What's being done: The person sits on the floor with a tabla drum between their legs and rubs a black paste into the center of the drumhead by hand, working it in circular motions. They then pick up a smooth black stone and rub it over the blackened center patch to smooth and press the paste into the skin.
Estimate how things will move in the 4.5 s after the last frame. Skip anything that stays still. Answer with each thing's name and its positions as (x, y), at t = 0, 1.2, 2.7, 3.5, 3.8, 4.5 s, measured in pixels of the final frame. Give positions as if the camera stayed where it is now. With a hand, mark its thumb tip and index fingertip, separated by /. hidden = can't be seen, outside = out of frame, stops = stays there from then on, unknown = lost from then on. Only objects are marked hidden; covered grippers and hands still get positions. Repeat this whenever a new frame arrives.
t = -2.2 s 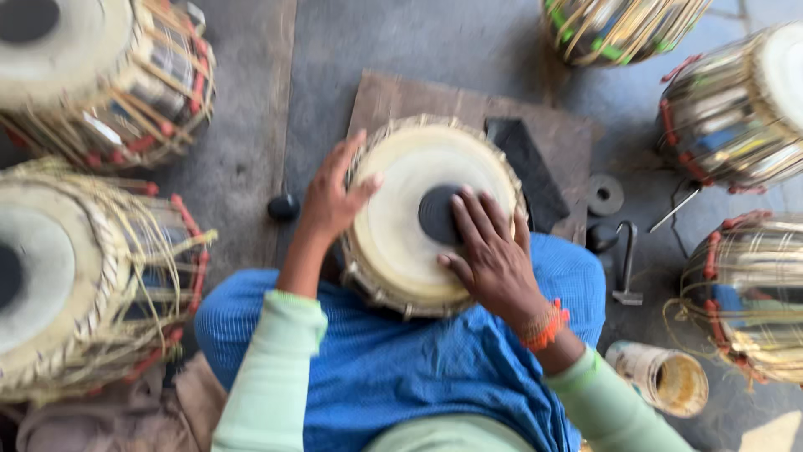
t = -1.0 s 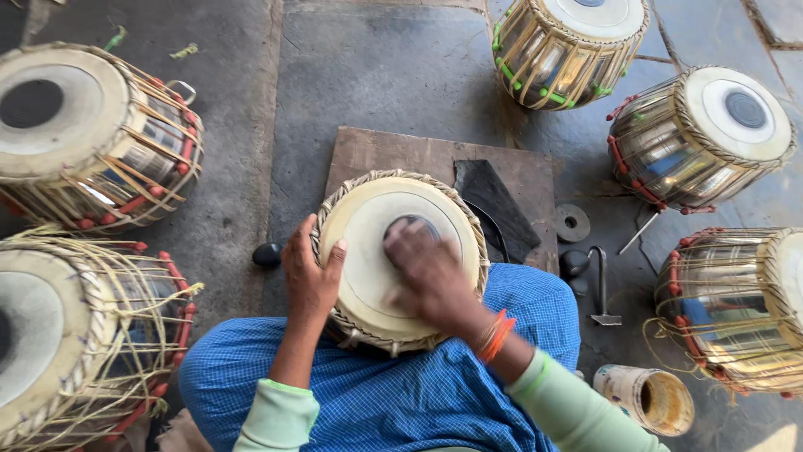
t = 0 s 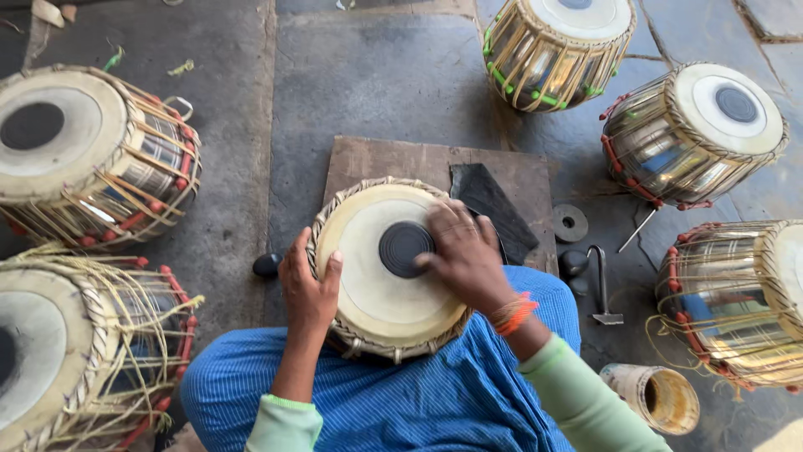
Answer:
left hand: (340, 256)/(307, 231) (312, 262)/(310, 244) (441, 294)/(427, 232) (423, 279)/(393, 222) (443, 300)/(424, 237) (442, 294)/(417, 229)
right hand: (412, 267)/(425, 213) (337, 293)/(313, 255) (632, 374)/(645, 369) (638, 372)/(650, 375) (629, 373)/(641, 372) (632, 372)/(649, 368)

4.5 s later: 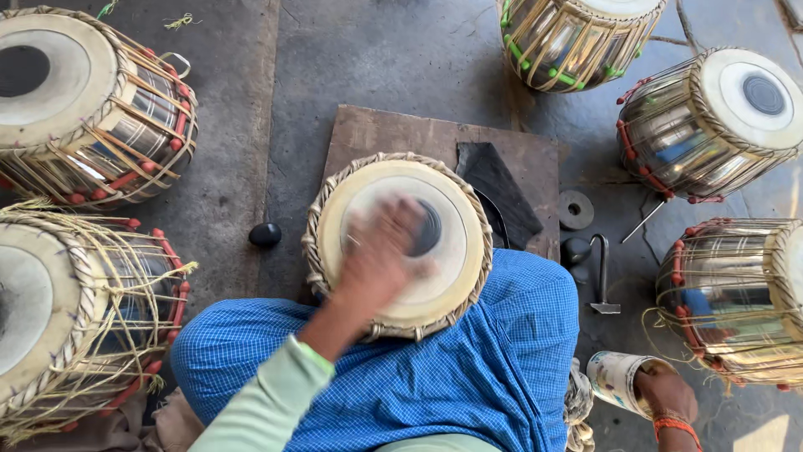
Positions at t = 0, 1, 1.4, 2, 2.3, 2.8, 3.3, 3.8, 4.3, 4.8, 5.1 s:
crumpled grey-white rag: (578, 399) (578, 399) (578, 399) (576, 442) (607, 339) (586, 389) (571, 402) (576, 401) (572, 391) (578, 407) hidden
left hand: (441, 274)/(419, 205) (432, 289)/(418, 223) (426, 291)/(423, 234) (448, 303)/(441, 236) (453, 306)/(437, 234) (433, 253)/(405, 187) (440, 268)/(413, 204) (444, 271)/(425, 206) (443, 251)/(417, 188) (290, 148)/(266, 135) (281, 245)/(266, 220)
right hand: (624, 361)/(641, 359) (643, 308)/(634, 292) (611, 325)/(619, 320) (559, 381)/(566, 370) (625, 355)/(619, 345) (589, 354)/(582, 359) (561, 356)/(545, 354) (571, 369)/(562, 369) (567, 362)/(565, 349) (559, 353)/(561, 353) (560, 369)/(567, 365)

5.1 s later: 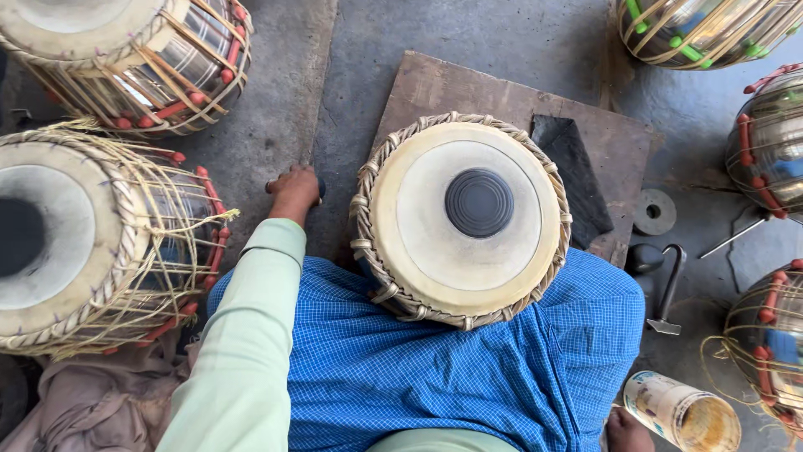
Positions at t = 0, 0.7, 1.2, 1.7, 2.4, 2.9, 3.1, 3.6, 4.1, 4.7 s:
smooth black stone: (315, 188) (318, 177) (321, 163) (578, 383) hidden hidden hidden hidden hidden hidden
left hand: (323, 199)/(310, 169) (331, 149)/(297, 132) (347, 161)/(335, 143) (582, 407)/(601, 354) (439, 162)/(430, 115) (445, 168)/(436, 120) (447, 166)/(440, 117) (455, 166)/(448, 117) (452, 158)/(445, 116) (446, 167)/(439, 116)
right hand: (593, 378)/(602, 374) (569, 380)/(584, 355) (577, 411)/(583, 399) (531, 370)/(541, 338) (504, 155)/(508, 131) (465, 184)/(471, 162) (426, 267)/(424, 248) (475, 179)/(493, 169) (450, 223)/(464, 217) (488, 158)/(497, 152)

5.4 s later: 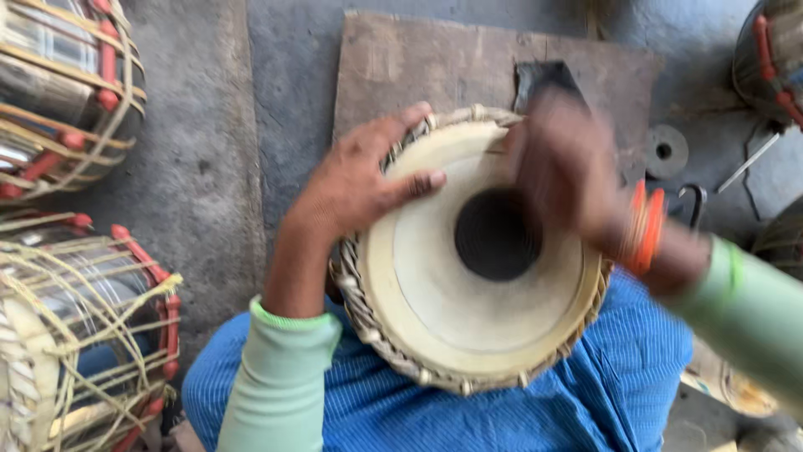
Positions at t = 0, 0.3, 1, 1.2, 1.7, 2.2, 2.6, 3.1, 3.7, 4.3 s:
left hand: (441, 180)/(417, 107) (445, 183)/(423, 109) (441, 168)/(422, 102) (438, 159)/(422, 103) (420, 139)/(420, 104) (412, 133)/(419, 106) (416, 135)/(420, 109) stops
right hand: (489, 183)/(480, 178) (487, 163)/(490, 158) (462, 170)/(464, 159) (449, 219)/(449, 206) (484, 155)/(484, 146) (417, 246)/(436, 238) (426, 196)/(443, 190) (437, 177)/(454, 166) (456, 183)/(452, 176) (449, 172)/(462, 167)

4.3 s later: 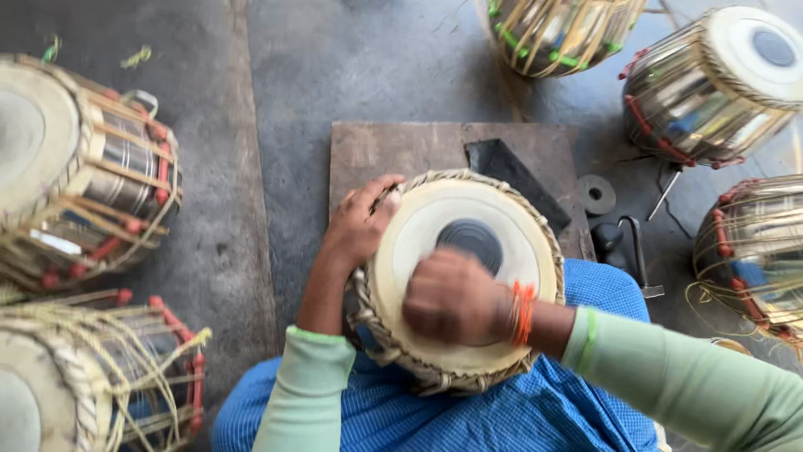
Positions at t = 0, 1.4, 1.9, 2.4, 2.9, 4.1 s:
left hand: (394, 200)/(396, 177) (392, 211)/(390, 195) (397, 203)/(401, 183) (401, 195)/(404, 177) (401, 195)/(402, 176) (394, 198)/(395, 177)
right hand: (426, 220)/(434, 215) (465, 393)/(475, 380) (440, 240)/(453, 229) (449, 252)/(458, 247) (428, 262)/(442, 246) (423, 304)/(445, 289)

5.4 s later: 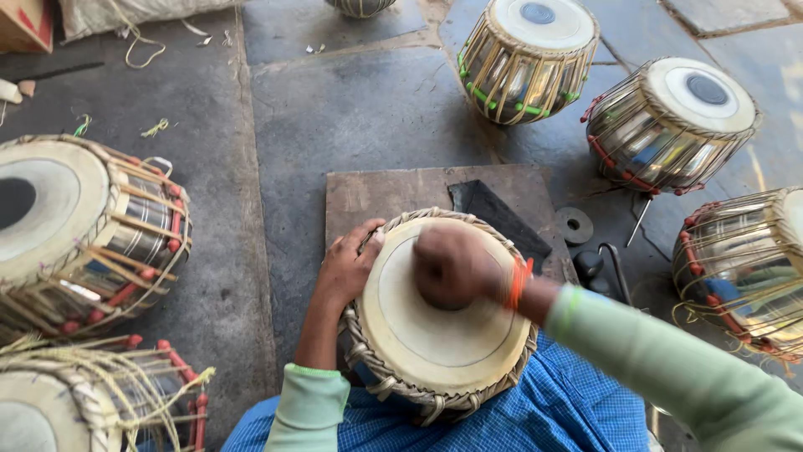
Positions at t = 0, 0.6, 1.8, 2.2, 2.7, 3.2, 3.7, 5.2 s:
smooth black stone: hidden (431, 236) hidden hidden (447, 231) hidden hidden hidden
left hand: (380, 234)/(378, 221) (379, 234)/(377, 221) (378, 234)/(378, 219) (377, 235)/(376, 222) (377, 234)/(376, 220) (377, 236)/(375, 221) (376, 235)/(363, 218) (395, 242)/(380, 218)
right hand: (414, 279)/(424, 272) (416, 257)/(434, 250) (433, 256)/(447, 251) (411, 311)/(429, 302) (422, 261)/(433, 259) (410, 311)/(424, 304) (417, 270)/(437, 268) (399, 272)/(410, 264)

